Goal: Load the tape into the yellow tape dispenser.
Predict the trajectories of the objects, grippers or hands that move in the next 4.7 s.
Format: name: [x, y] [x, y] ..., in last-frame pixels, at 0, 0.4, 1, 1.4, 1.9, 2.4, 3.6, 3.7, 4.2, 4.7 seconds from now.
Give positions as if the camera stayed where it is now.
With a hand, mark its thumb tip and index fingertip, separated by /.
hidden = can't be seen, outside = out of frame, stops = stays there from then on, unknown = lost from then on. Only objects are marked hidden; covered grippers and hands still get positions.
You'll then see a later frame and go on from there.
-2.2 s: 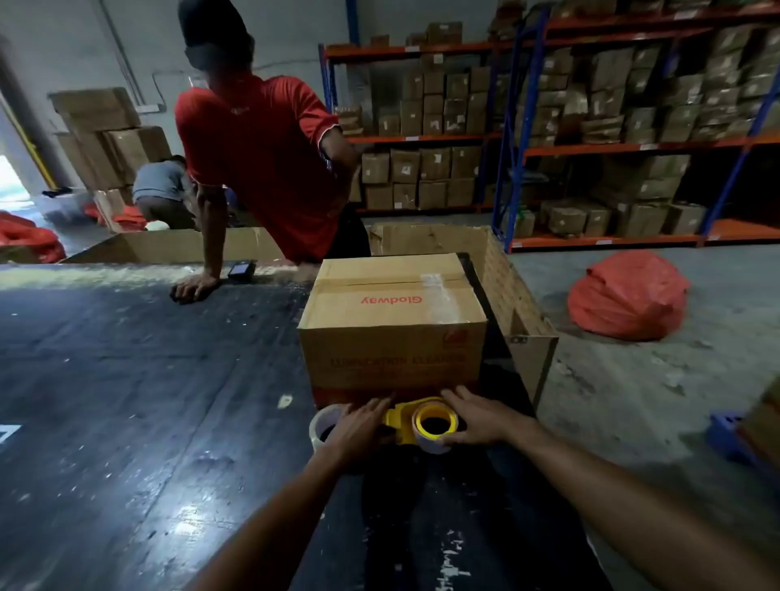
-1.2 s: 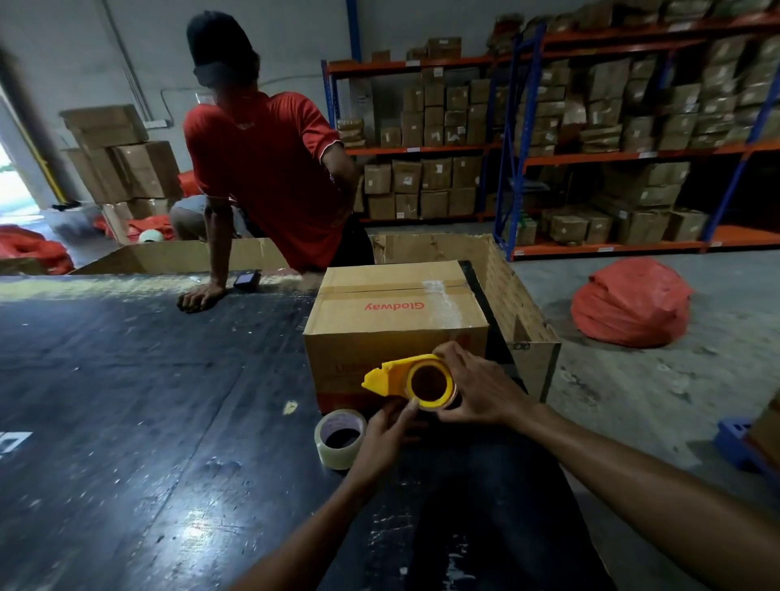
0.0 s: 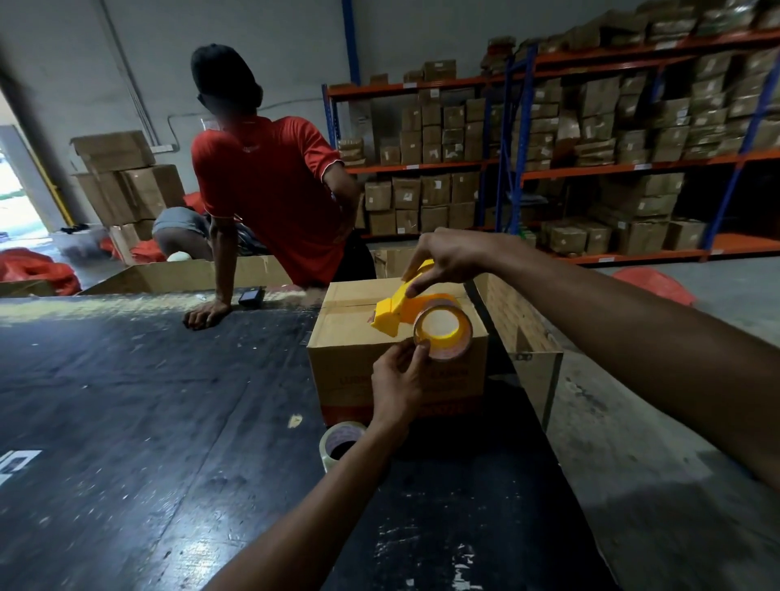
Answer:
yellow tape dispenser: [418, 313] [422, 286] [419, 298] [416, 302] [410, 320] [403, 319] [375, 301] [382, 299] [421, 295] [421, 303]
nearly empty tape core: [442, 331] [455, 398] [452, 435] stops
full roll of clear tape: [342, 446] [342, 446] [342, 446] [342, 446] [350, 443] [353, 445] [381, 322] [388, 319] [434, 311] [437, 320]
left hand: [424, 342]/[423, 338] [441, 407]/[445, 428] [437, 429]/[432, 456] [433, 416]/[424, 448] [375, 465]/[348, 413] [371, 463]/[348, 416] [419, 332]/[356, 299] [422, 329]/[360, 296] [417, 345]/[399, 300] [395, 333]/[400, 320]
right hand: [409, 288]/[404, 278] [420, 259]/[415, 252] [418, 269]/[417, 266] [414, 273]/[412, 269] [410, 292]/[407, 285] [402, 293]/[400, 286] [385, 288]/[385, 269] [392, 299]/[390, 275] [432, 297]/[418, 284] [429, 304]/[414, 299]

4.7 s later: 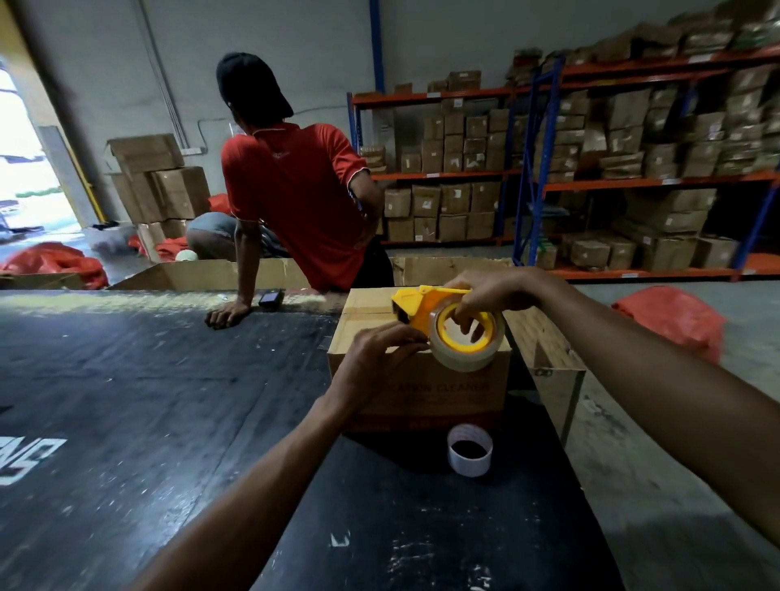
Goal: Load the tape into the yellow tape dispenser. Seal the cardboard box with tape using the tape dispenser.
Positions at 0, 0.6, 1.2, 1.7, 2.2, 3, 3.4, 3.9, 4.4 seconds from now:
yellow tape dispenser: [446, 316] [448, 315] [437, 308] [459, 320] [475, 324] [482, 304] [484, 307] [465, 316] [453, 315]
full roll of clear tape: [466, 335] [470, 336] [455, 334] [480, 343] [497, 342] [499, 322] [507, 343] [485, 349] [474, 333]
left hand: [419, 345]/[425, 332] [423, 345]/[425, 329] [405, 323]/[397, 321] [400, 311]/[393, 310] [419, 324]/[427, 331] [438, 294]/[444, 306] [471, 283]/[475, 292] [458, 285]/[459, 291] [451, 291]/[451, 296]
right hand: [454, 316]/[439, 310] [456, 316]/[441, 312] [448, 320]/[443, 318] [470, 327]/[467, 325] [482, 320]/[454, 290] [488, 307]/[457, 268] [475, 308]/[478, 267] [456, 309]/[476, 312] [449, 304]/[464, 303]

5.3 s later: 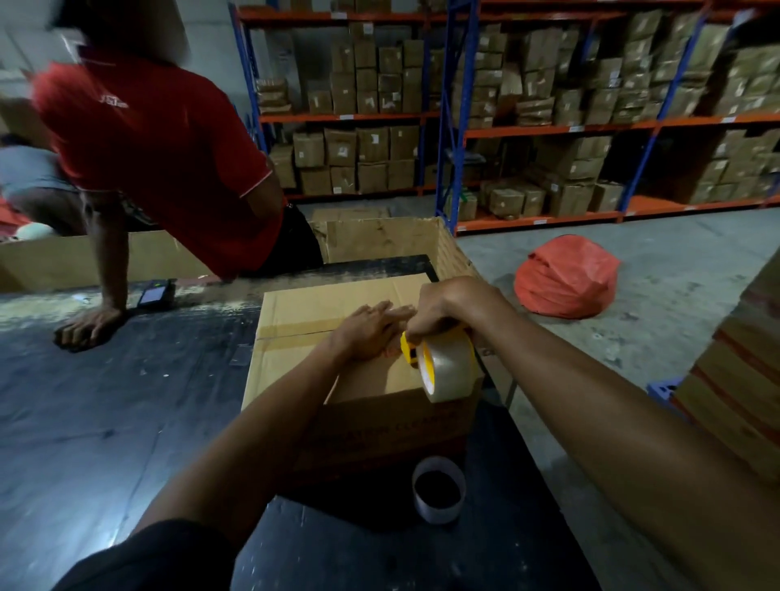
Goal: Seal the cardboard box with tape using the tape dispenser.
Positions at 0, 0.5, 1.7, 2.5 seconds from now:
yellow tape dispenser: [419, 353] [432, 381] [408, 473] [314, 508]
full roll of clear tape: [446, 367] [464, 401] [432, 499] [337, 524]
left hand: [398, 323]/[405, 303] [416, 335]/[416, 306] [404, 334]/[412, 319] [322, 359]/[322, 333]
right hand: [407, 334]/[428, 318] [422, 362]/[444, 349] [417, 477]/[415, 447] [335, 502]/[327, 468]

